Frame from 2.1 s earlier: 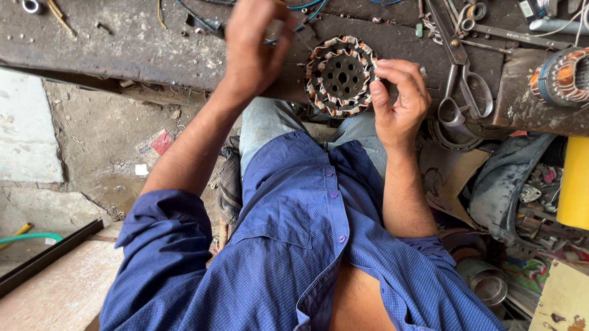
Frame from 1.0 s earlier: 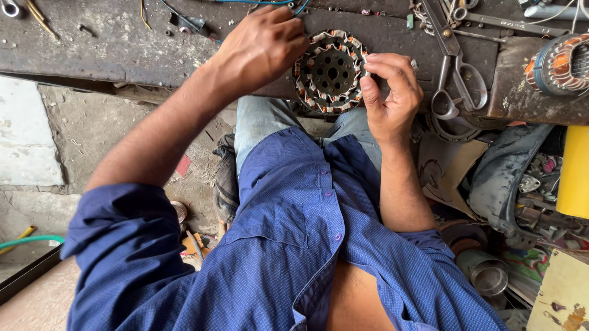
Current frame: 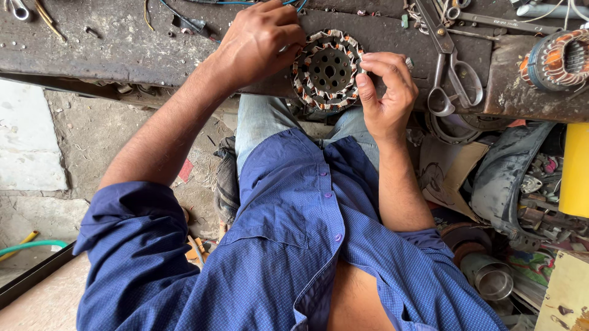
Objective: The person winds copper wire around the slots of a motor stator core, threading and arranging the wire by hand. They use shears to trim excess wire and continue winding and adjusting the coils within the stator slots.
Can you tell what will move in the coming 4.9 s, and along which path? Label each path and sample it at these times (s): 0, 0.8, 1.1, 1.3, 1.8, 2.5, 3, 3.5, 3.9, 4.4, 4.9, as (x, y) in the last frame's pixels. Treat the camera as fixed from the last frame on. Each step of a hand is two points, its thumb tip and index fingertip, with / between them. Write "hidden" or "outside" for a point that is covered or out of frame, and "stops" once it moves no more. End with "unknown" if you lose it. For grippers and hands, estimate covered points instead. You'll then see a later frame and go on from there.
white binding string: (284, 50) (284, 46) (284, 44) (284, 45) (286, 46) (293, 37) (299, 29) hidden hidden hidden hidden

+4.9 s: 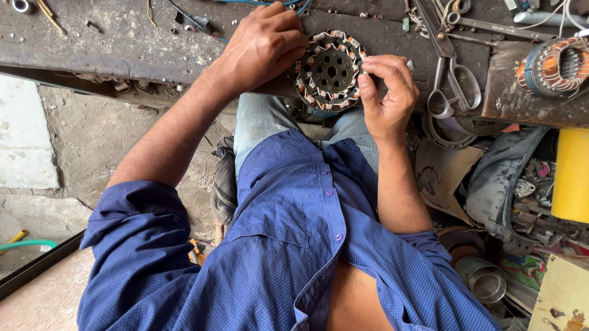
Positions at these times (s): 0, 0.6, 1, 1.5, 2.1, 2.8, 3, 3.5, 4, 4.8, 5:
round stator core with copper coils and white insulation: (330, 71) (329, 68) (331, 68) (328, 69) (348, 90) (334, 68) stops
white binding string: hidden hidden (287, 34) (291, 39) (293, 78) (278, 71) (293, 66) (294, 70) (291, 67) (289, 66) (293, 69)
left hand: (303, 49)/(297, 42) (291, 47)/(286, 37) (280, 19)/(274, 11) (283, 21)/(271, 14) (315, 79)/(291, 66) (298, 69)/(285, 58) (291, 76)/(283, 71) (286, 71)/(280, 70) (286, 76)/(288, 63) (281, 72)/(289, 52) (289, 72)/(290, 63)
right hand: (359, 72)/(364, 66) (358, 72)/(364, 66) (333, 87)/(360, 47) (294, 102)/(344, 38) (332, 143)/(357, 58) (333, 113)/(356, 41) (346, 102)/(361, 43) (369, 78)/(372, 46) (376, 74)/(376, 49) stops

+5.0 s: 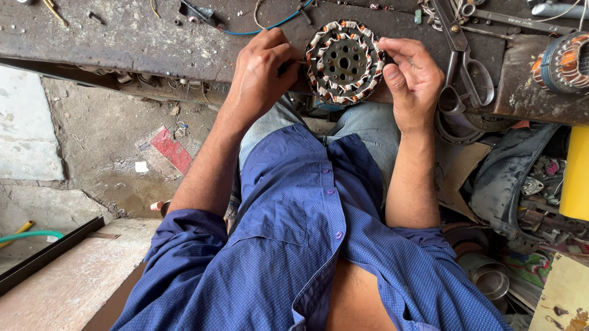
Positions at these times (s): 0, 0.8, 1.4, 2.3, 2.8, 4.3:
round stator core with copper coils and white insulation: (343, 63) (326, 53) (330, 53) (330, 61) (330, 61) (339, 56)
white binding string: (299, 62) hidden hidden (282, 80) hidden (288, 67)
left hand: (295, 65)/(296, 56) (286, 56)/(283, 52) (287, 65)/(284, 60) (274, 57)/(270, 53) (294, 59)/(286, 63) (297, 79)/(287, 47)
right hand: (387, 69)/(387, 43) (379, 70)/(388, 37) (294, 88)/(333, 27) (299, 99)/(323, 50) (296, 98)/(321, 55) (310, 93)/(334, 57)

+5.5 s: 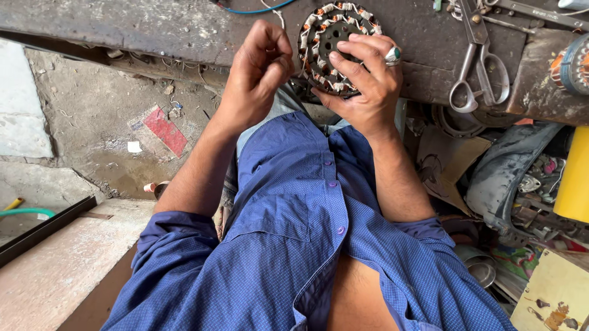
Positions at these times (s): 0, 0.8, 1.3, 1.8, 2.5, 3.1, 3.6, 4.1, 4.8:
round stator core with copper coils and white insulation: (340, 50) (340, 47) (344, 48) (357, 40) (366, 38) (366, 41) (357, 40) (356, 45) (354, 45)
white binding string: (296, 74) (275, 65) (278, 65) (292, 69) (307, 71) (334, 79) (326, 78) (326, 78) hidden
left hand: (283, 61)/(282, 53) (257, 25)/(248, 15) (235, 15)/(229, 11) (240, 12)/(233, 11) (244, 14)/(234, 7) (249, 18)/(239, 13) (299, 59)/(294, 44) (317, 67)/(328, 58) (313, 67)/(311, 59)
right hand: (315, 87)/(331, 57) (307, 95)/(325, 77) (316, 79)/(324, 79) (339, 76)/(343, 75) (344, 78)/(352, 77) (332, 109)/(343, 107) (344, 103)/(348, 102) (378, 117)/(384, 118) (322, 74)/(331, 66)

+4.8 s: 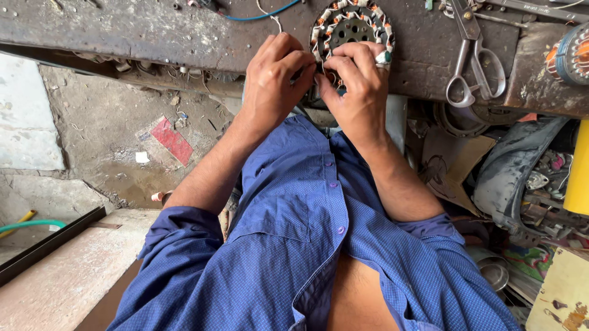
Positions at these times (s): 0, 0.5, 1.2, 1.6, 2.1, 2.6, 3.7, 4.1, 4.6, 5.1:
left hand: (312, 67)/(310, 59) (324, 59)/(320, 54) (319, 54)/(316, 48) (316, 52)/(312, 48) (318, 56)/(315, 44) (313, 49)/(315, 43) (318, 50)/(317, 45) (322, 52)/(322, 42) (321, 53)/(322, 43) (317, 55)/(318, 45)
right hand: (322, 74)/(329, 65) (360, 36)/(366, 40) (363, 47)/(366, 54) (362, 47)/(363, 56) stops

